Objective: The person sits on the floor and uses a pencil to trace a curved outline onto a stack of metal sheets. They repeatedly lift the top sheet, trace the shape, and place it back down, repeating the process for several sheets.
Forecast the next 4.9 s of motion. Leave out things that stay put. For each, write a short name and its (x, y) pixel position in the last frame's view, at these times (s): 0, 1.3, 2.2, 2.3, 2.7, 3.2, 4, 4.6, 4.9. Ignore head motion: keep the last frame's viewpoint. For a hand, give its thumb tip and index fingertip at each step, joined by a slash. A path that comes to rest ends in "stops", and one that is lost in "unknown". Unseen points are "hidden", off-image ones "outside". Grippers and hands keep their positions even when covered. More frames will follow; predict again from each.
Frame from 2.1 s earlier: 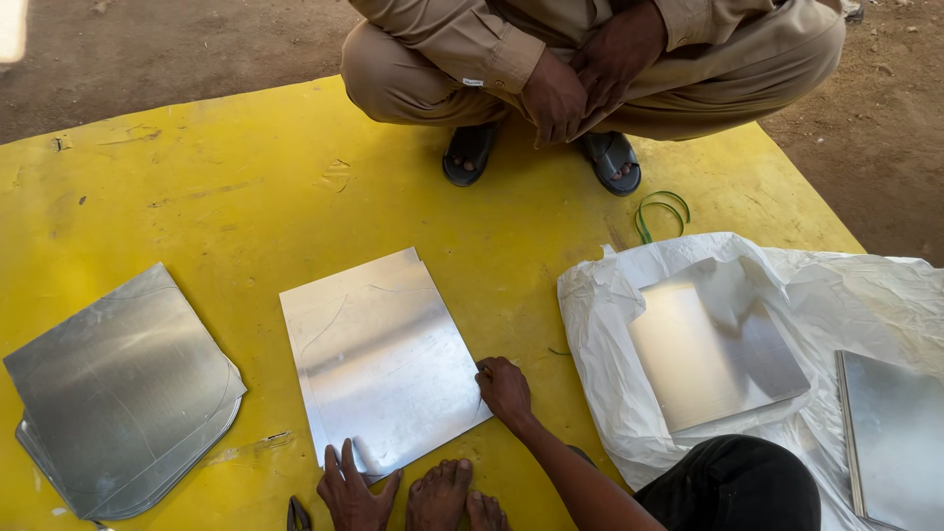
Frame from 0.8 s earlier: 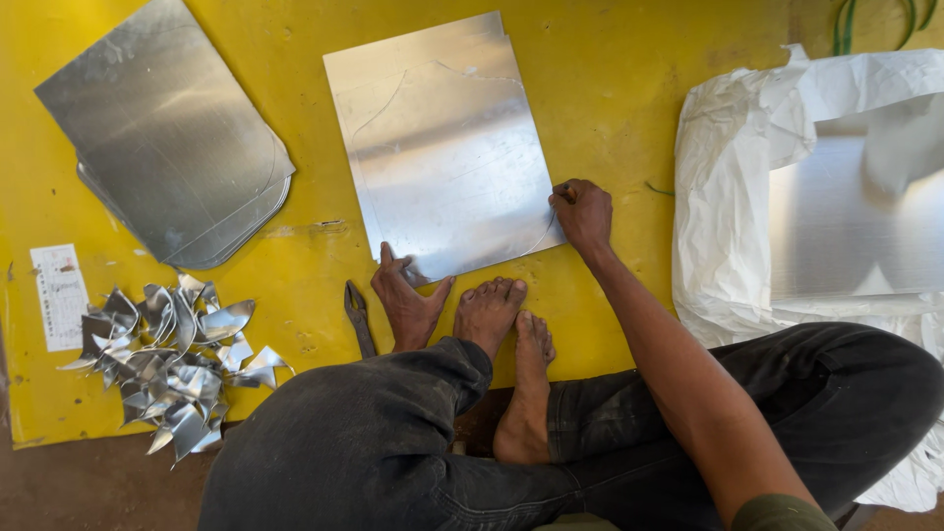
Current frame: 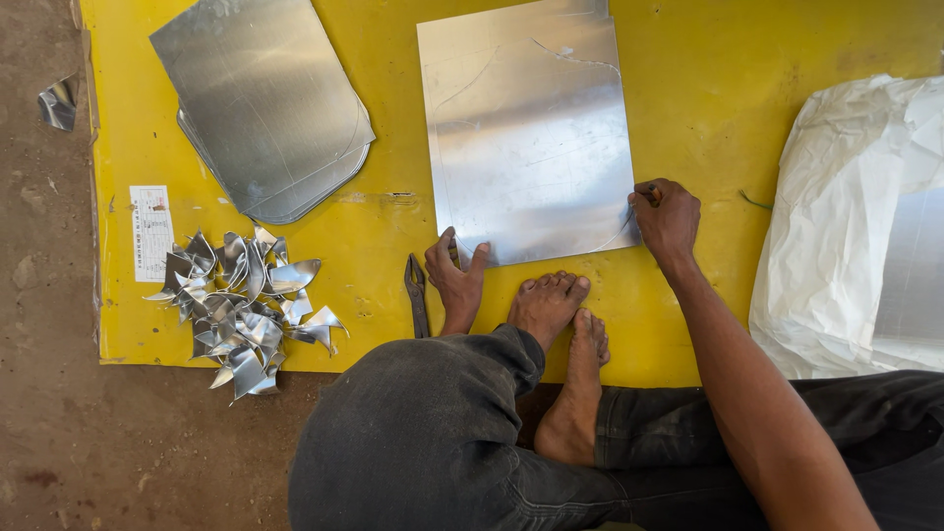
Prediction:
orange pencil: (653, 196) (653, 194) (434, 56) (428, 71) (423, 78) (422, 84) (477, 32) outside (579, 14)
left hand: (486, 246)/(450, 230) (519, 197)/(542, 105) (523, 166)/(548, 108) (520, 173)/(545, 120) (536, 157)/(545, 105) (528, 164)/(545, 102) (521, 175)/(549, 95) (516, 170)/(552, 93) (514, 162)/(565, 95)
right hand: (633, 197)/(639, 193) (632, 195)/(640, 193) (429, 72)/(436, 78) (428, 88)/(433, 89) (428, 93)/(433, 95) (425, 97)/(432, 100) (474, 51)/(480, 44) (502, 3)/outside (558, 15)/(560, 20)

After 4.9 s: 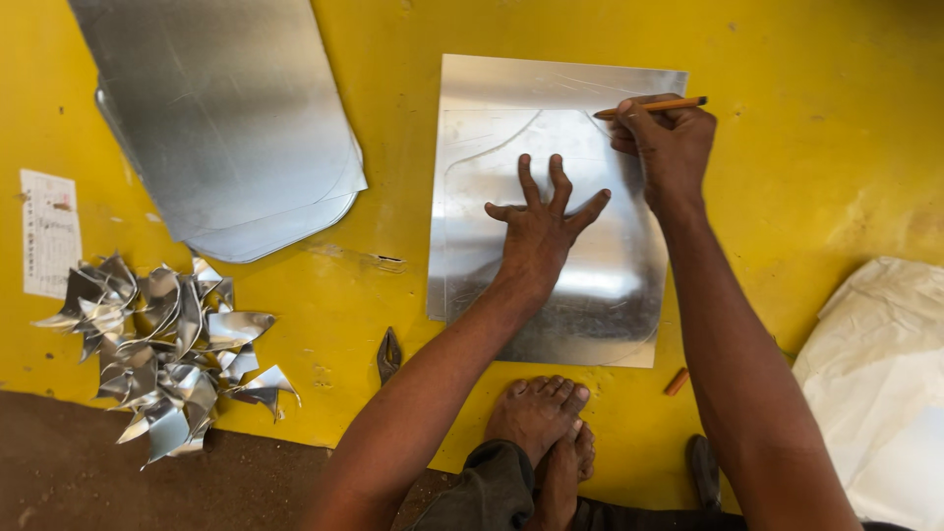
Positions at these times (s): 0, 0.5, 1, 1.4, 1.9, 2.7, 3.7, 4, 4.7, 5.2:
orange pencil: (651, 106) (642, 97) (645, 101) (691, 125) (731, 148) (757, 256) (693, 365) (694, 364) (695, 366) (674, 387)
left hand: (530, 246)/(607, 189) (528, 246)/(606, 187) (524, 242)/(603, 183) (519, 235)/(603, 180) (524, 235)/(603, 177) (528, 283)/(606, 188) (517, 341)/(609, 297) stops
right hand: (626, 100)/(624, 103) (616, 94)/(617, 96) (620, 101)/(622, 99) (663, 134)/(665, 135) (701, 150)/(701, 156) (734, 246)/(729, 243) (692, 358)/(679, 344) (695, 356)/(680, 343) (691, 356)/(677, 344) (666, 375)/(663, 365)

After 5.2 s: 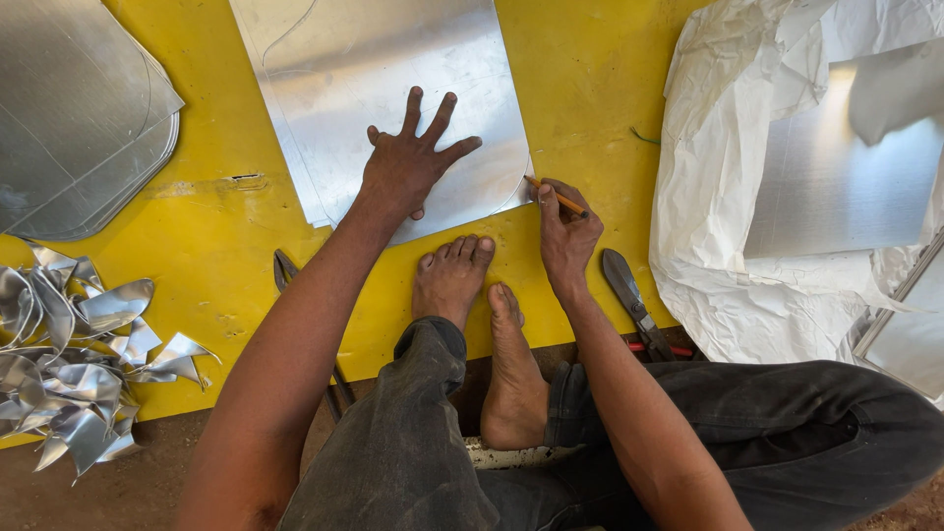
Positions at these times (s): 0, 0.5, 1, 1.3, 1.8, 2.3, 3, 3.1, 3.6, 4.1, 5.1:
orange pencil: (558, 198) (537, 224) (502, 253) (458, 263) hidden hidden hidden hidden (386, 260) (402, 259) (525, 130)
curved metal template: (392, 106) (395, 110) (395, 113) (396, 114) (408, 112) (411, 119) (413, 121) (412, 123) (413, 126) (411, 125) (389, 110)
left hand: (407, 216)/(477, 137) (407, 217)/(476, 139) (411, 217)/(477, 141) (388, 179)/(457, 146) (385, 142)/(459, 140) (376, 145)/(458, 143) (382, 148)/(457, 144) (382, 148)/(456, 144) (382, 144)/(456, 143) (373, 146)/(454, 144) (312, 174)/(301, 169)
right hand: (545, 186)/(544, 184) (524, 214)/(523, 205) (489, 248)/(493, 233) (449, 261)/(445, 244) (347, 282)/(327, 253) (350, 274)/(335, 249) (355, 283)/(340, 254) (358, 284)/(346, 257) (402, 292)/(388, 271) (419, 294)/(402, 268) (526, 143)/(523, 126)

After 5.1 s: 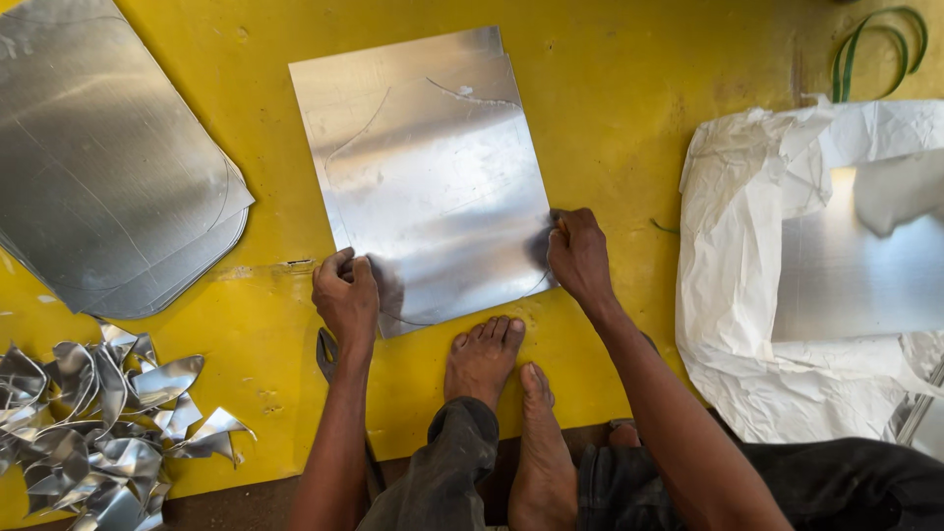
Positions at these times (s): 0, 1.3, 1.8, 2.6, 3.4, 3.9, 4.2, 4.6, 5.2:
orange pencil: (558, 220) (817, 305) (798, 294) hidden (593, 195) (585, 222) (588, 216) (595, 226) (586, 214)
curved metal template: (434, 204) (729, 249) (721, 263) (734, 322) (471, 142) (469, 162) (470, 160) (472, 165) (451, 187)
rectangular metal sheet: (431, 195) (406, 218) outside (121, 245) stops
rectangular metal sheet: (398, 56) (398, 56) (398, 56) (398, 56) (416, 166) (425, 165) (423, 160) (422, 171) (437, 194)
left hand: (360, 260)/(349, 254) (319, 335)/(325, 319) outside outside (339, 294)/(351, 278) (341, 306)/(354, 290) (344, 305)/(357, 296) (345, 308)/(353, 301) (376, 315)/(374, 321)
right hand: (558, 231)/(555, 216) (799, 307)/(797, 313) (786, 286)/(782, 295) (901, 274)/(892, 255) (577, 148)/(573, 157) (566, 196)/(561, 184) (566, 206)/(566, 185) (573, 201)/(569, 175) (558, 200)/(553, 172)

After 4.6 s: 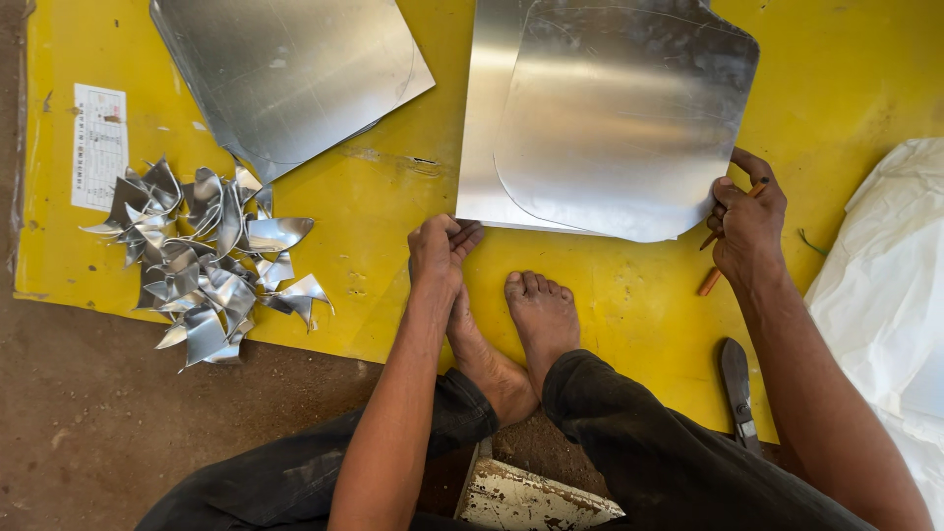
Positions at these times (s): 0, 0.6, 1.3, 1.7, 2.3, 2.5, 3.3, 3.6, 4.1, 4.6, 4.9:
orange pencil: (733, 215) (728, 200) (721, 178) (718, 176) (720, 175) stops
curved metal template: (622, 115) (592, 131) (573, 143) (575, 152) (575, 158) (574, 160) (576, 163) (576, 164) (576, 159) (577, 157) (576, 146)
rectangular metal sheet: (571, 106) (578, 134) (570, 137) (571, 148) (571, 154) (571, 157) (573, 159) (573, 160) (573, 154) (574, 153) (573, 141)
left hand: (449, 220)/(457, 217) (476, 236)/(470, 243) (473, 183)/(466, 183) stops
right hand: (719, 182)/(724, 154) (704, 177)/(707, 146) (683, 173)/(689, 165) stops

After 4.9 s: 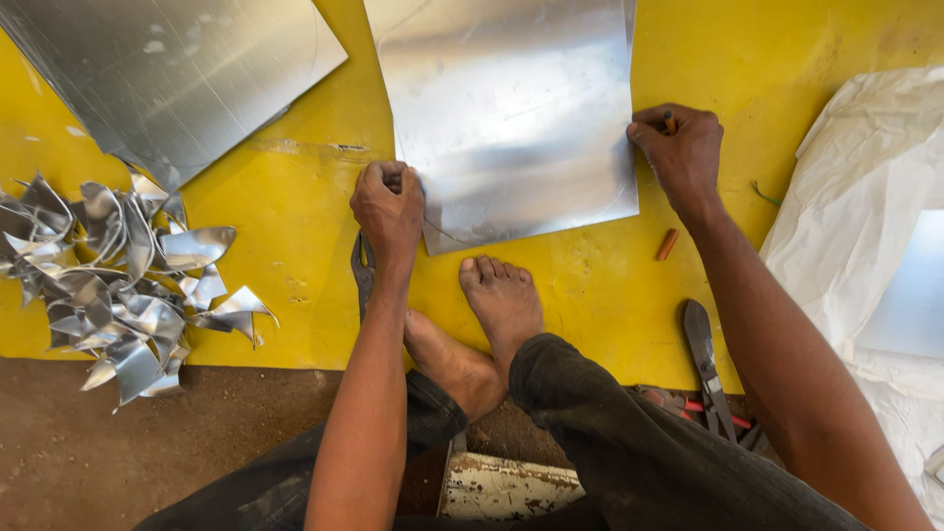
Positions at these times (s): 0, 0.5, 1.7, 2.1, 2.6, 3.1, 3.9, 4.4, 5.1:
orange pencil: (670, 124) (668, 127) (690, 132) (662, 172) (682, 220) (683, 220) outside outside outside
rectangular metal sheet: (509, 109) (507, 88) (509, 101) (509, 101) (500, 93) (499, 92) (512, 90) stops
left hand: (408, 170)/(401, 173) (408, 167)/(403, 170) (420, 162)/(411, 151) (499, 202)/(489, 164) (488, 243)/(497, 204) (491, 237)/(498, 202) (498, 122)/(534, 38) (507, 122)/(533, 54) (513, 125)/(513, 65)
right hand: (633, 129)/(637, 120) (633, 124)/(641, 114) (657, 118)/(661, 104) (637, 166)/(648, 135) (580, 239)/(615, 168) (576, 235)/(609, 167) outside outside outside

